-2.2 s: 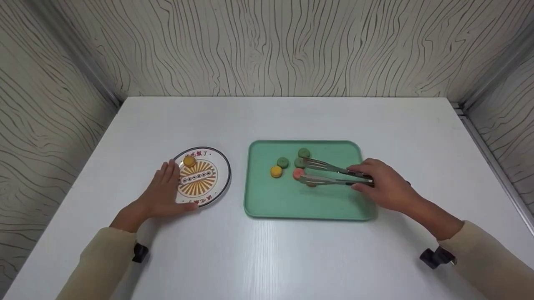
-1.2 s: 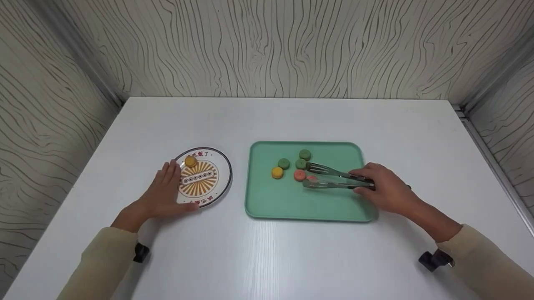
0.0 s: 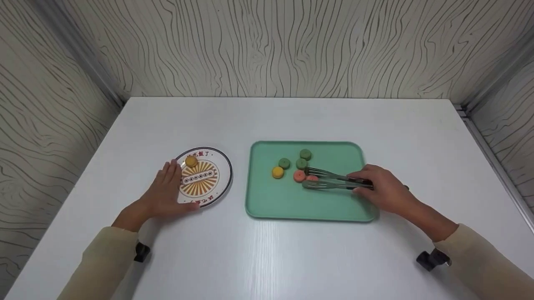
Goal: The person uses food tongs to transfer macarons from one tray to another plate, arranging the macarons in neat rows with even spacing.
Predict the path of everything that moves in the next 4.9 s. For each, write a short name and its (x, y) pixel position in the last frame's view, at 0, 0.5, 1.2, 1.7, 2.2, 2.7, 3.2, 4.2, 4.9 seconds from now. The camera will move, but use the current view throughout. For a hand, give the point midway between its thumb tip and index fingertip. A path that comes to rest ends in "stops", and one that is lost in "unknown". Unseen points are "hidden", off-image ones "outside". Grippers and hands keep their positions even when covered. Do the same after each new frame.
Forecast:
metal food tongs: (345, 181) (345, 182) (345, 182) (346, 181) (347, 178) (345, 172) (342, 165) (333, 159) (316, 159)
pink macaron: (312, 180) (311, 179) (310, 178) (312, 178) (312, 174) (309, 168) (306, 161) (298, 154) (281, 155)
right hand: (356, 192) (356, 193) (357, 192) (357, 191) (357, 188) (355, 182) (353, 177) (344, 170) (326, 169)

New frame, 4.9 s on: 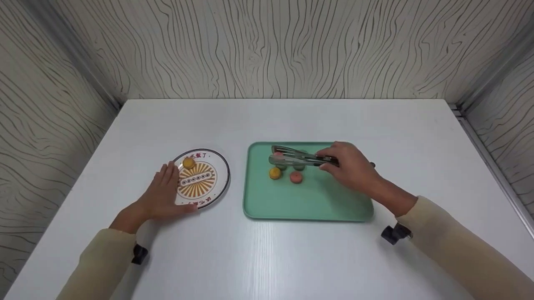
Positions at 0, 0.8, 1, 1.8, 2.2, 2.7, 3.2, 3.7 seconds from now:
metal food tongs: (313, 159) (302, 157) (299, 156) (282, 154) (275, 152) (263, 152) (251, 153) (237, 152)
pink macaron: (279, 156) (267, 155) (265, 154) (247, 152) (242, 149) (230, 151) (219, 153) (206, 152)
right hand: (323, 170) (311, 166) (308, 165) (292, 164) (285, 161) (274, 162) (263, 164) (248, 162)

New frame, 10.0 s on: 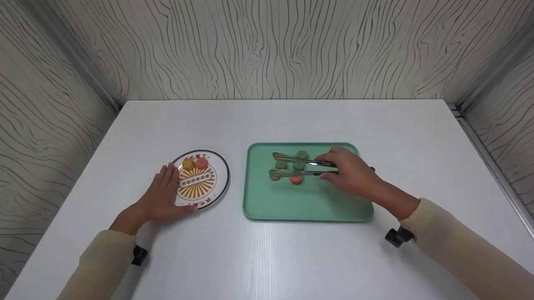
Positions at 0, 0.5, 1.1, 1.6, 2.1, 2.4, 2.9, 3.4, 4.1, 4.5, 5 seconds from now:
metal food tongs: (315, 167) (322, 170) (328, 173) (327, 175) (327, 175) (326, 176) (325, 176) (324, 175) (324, 174) (324, 170) (320, 166)
pink macaron: (296, 179) (296, 179) (296, 179) (296, 179) (296, 179) (296, 179) (295, 175) (293, 174) (292, 172) (292, 169) (289, 165)
right hand: (324, 177) (332, 180) (337, 183) (337, 185) (335, 185) (335, 185) (334, 186) (333, 185) (333, 183) (333, 179) (331, 175)

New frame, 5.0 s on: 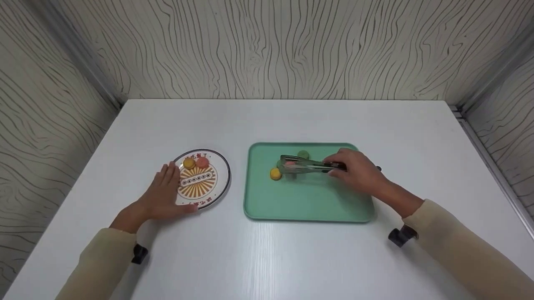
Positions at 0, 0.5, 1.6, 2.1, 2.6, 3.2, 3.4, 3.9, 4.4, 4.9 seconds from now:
metal food tongs: (321, 166) (317, 162) (304, 154) (297, 149) (290, 145) (276, 145) (271, 146) (261, 148) (250, 152) (242, 155)
pink macaron: (290, 165) (286, 161) (272, 153) (266, 149) (258, 145) (244, 145) (240, 147) (232, 151) (222, 155) (217, 159)
right hand: (332, 175) (327, 171) (315, 163) (308, 158) (301, 154) (287, 154) (283, 155) (272, 157) (262, 161) (253, 165)

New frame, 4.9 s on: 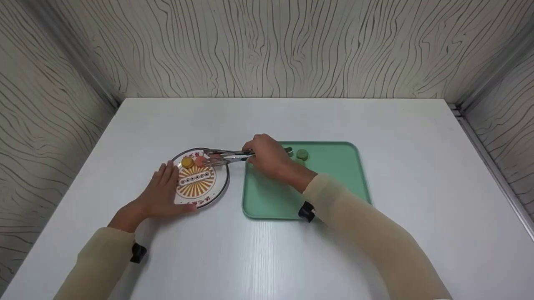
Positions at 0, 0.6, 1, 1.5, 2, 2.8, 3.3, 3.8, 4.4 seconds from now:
metal food tongs: (241, 154) (241, 154) (239, 156) (239, 155) (238, 155) (241, 156) (245, 154) (251, 160) (262, 167)
right hand: (252, 163) (252, 163) (250, 164) (248, 163) (249, 163) (253, 163) (254, 162) (259, 168) (272, 175)

